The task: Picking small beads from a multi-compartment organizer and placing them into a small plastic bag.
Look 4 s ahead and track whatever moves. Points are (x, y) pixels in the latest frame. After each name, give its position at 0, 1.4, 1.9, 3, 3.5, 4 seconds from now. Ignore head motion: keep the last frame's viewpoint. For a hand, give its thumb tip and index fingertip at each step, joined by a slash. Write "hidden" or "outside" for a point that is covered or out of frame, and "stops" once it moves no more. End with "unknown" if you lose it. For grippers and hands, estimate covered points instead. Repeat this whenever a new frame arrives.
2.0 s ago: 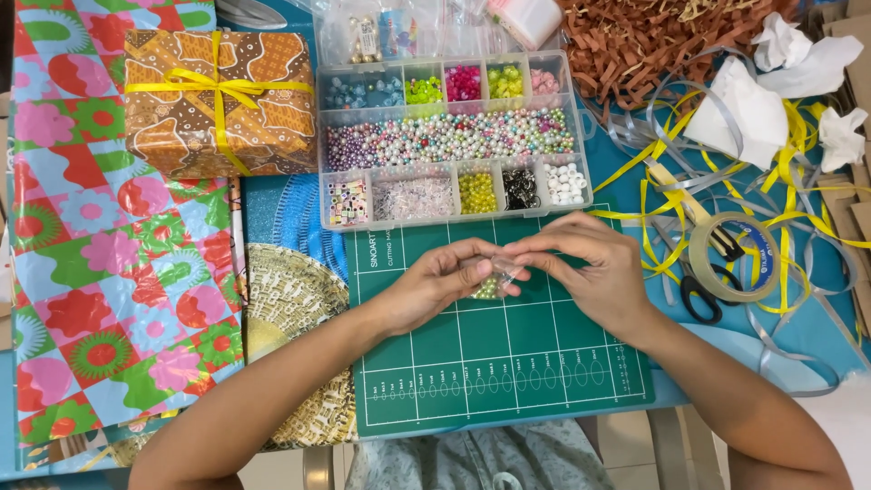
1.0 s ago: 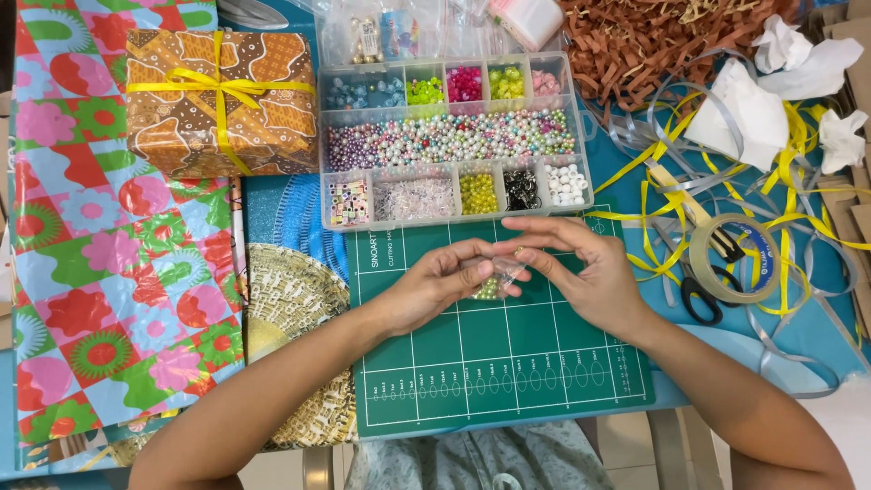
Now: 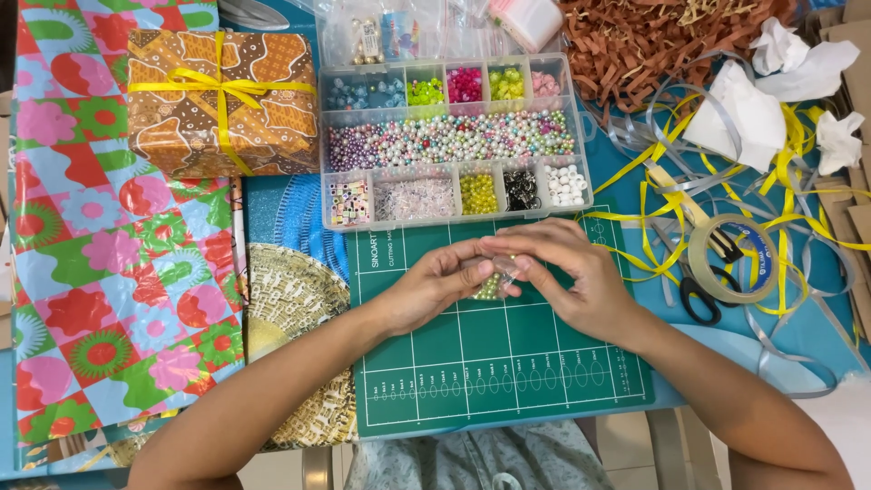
right hand: (520, 260)/(492, 240) (552, 145)/(553, 149) (556, 147)/(551, 154) (535, 152)/(543, 160) (552, 145)/(536, 148) (520, 237)/(507, 228)

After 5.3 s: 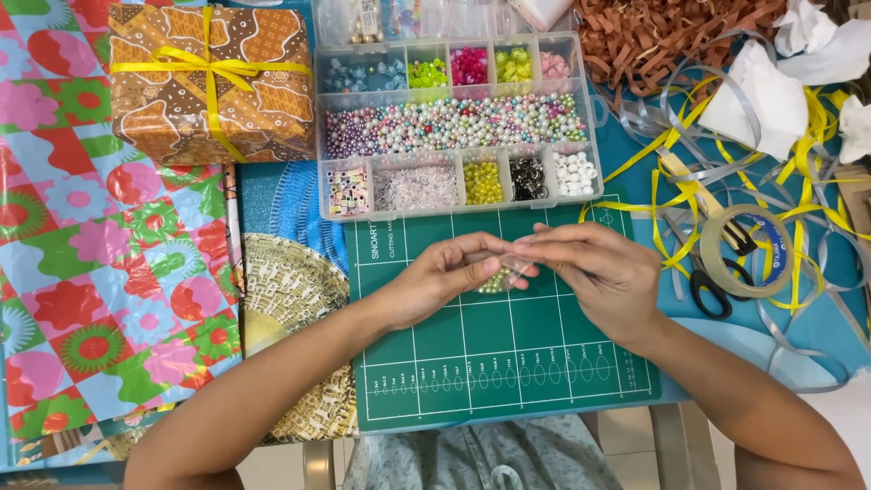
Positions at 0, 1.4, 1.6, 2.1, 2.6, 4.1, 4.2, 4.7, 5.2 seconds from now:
small light green pearl bead: hidden hidden hidden hidden hidden hidden hidden (549, 192) (538, 210)
right hand: (539, 251)/(523, 247) (533, 256)/(516, 235) (530, 256)/(516, 227) (531, 257)/(515, 217) (598, 147)/(578, 126) (593, 100)/(577, 101) (575, 110)/(575, 106) (545, 204)/(538, 187) (520, 255)/(515, 243)

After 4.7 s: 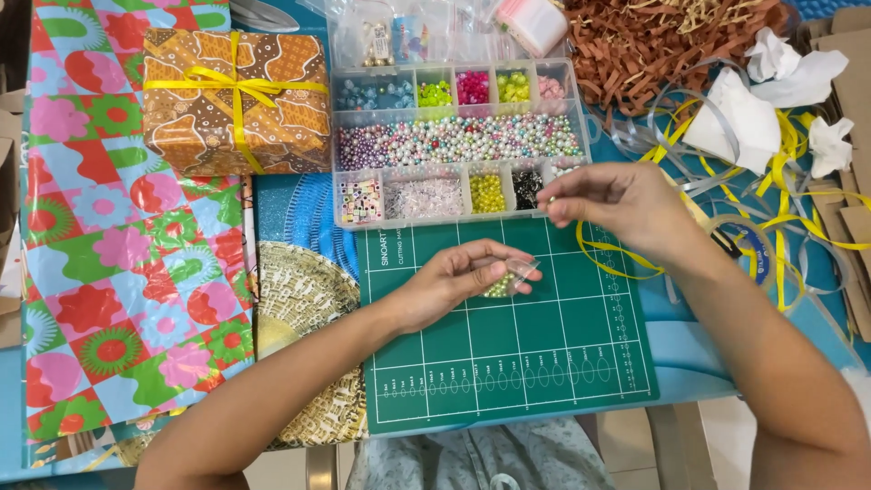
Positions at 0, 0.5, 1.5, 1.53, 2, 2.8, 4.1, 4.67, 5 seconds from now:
small light green pearl bead: (551, 200) (542, 217) (522, 252) (522, 252) (523, 253) (525, 254) hidden hidden hidden
right hand: (548, 211)/(541, 196) (526, 258)/(521, 247) (528, 257)/(518, 245) (528, 257)/(518, 245) (535, 251)/(517, 242) (534, 256)/(519, 230) (558, 150)/(551, 140) stops

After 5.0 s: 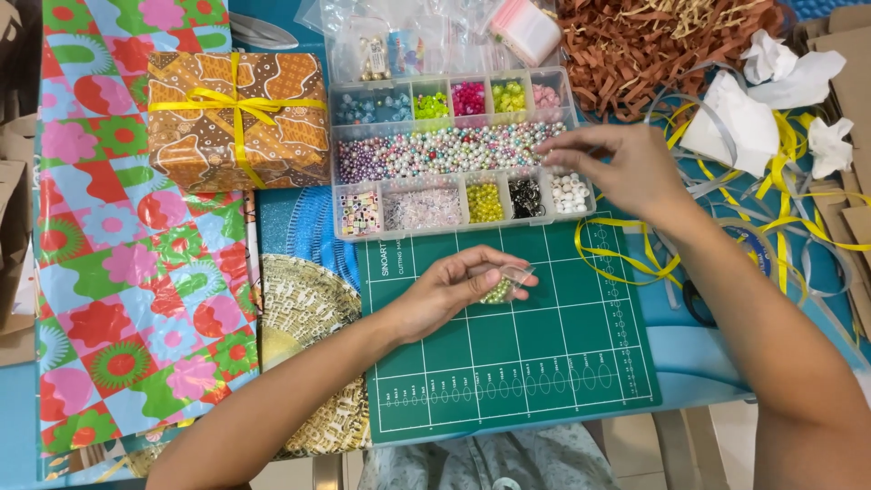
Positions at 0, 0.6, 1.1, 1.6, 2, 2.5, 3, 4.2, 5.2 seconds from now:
right hand: (549, 158)/(543, 153) (573, 141)/(569, 127) (530, 257)/(522, 249) (533, 263)/(516, 256) (531, 261)/(520, 229) (530, 264)/(510, 240) (527, 269)/(503, 243) (574, 142)/(560, 150) (565, 144)/(557, 135)

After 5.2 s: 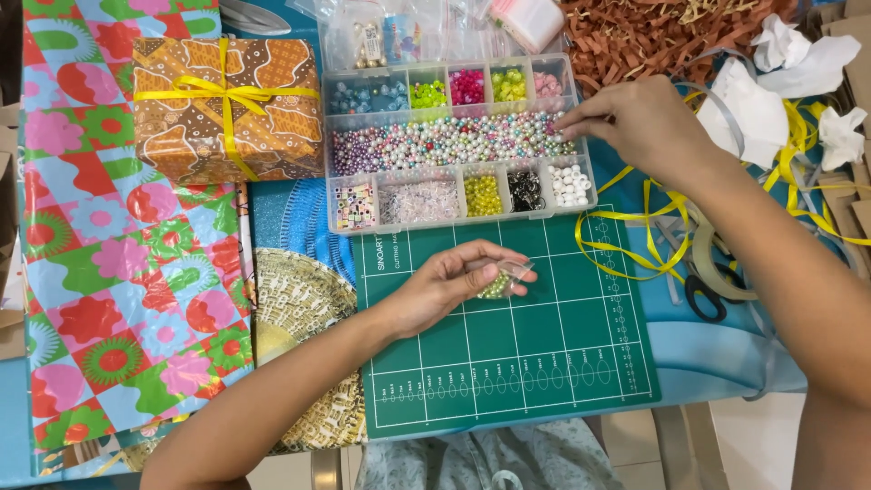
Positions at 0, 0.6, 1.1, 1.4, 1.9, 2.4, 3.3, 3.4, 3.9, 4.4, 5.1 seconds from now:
small light green pearl bead: hidden (522, 235) (520, 250) (519, 260) hidden hidden hidden hidden hidden hidden hidden
left hand: (497, 272)/(524, 262) (497, 266)/(524, 256) (498, 266)/(522, 254) (496, 266)/(520, 255) (498, 265)/(523, 253) (497, 265)/(520, 255) (499, 265)/(523, 254) (499, 267)/(524, 256) (494, 266)/(518, 251) (506, 280)/(522, 275) (485, 254)/(520, 256)
right hand: (567, 133)/(559, 124) (524, 234)/(519, 221) (525, 260)/(516, 253) (524, 262)/(521, 255) (527, 256)/(516, 253) (532, 257)/(510, 256) (533, 249)/(510, 233) (558, 192)/(539, 175) (523, 264)/(515, 252) (514, 272)/(516, 265) (506, 277)/(513, 274)

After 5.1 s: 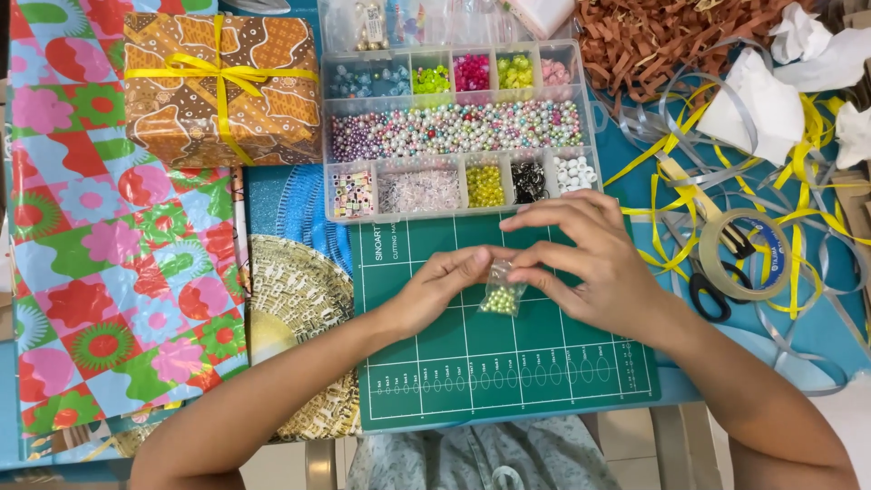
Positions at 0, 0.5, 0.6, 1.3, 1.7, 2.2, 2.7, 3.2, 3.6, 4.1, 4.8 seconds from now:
small clear plastic bag of green beads: (502, 290) (495, 277) (494, 276) (492, 273) (493, 273) (494, 274) (497, 274) (492, 272) stops
right hand: (507, 272)/(515, 270) (538, 229)/(521, 231) (579, 167)/(564, 156) (566, 139)/(563, 143) (554, 142)/(553, 146) (559, 148)/(547, 149) (555, 150)/(551, 144) (523, 254)/(519, 230) (522, 252)/(513, 238) (543, 235)/(522, 216) (578, 136)/(570, 133)

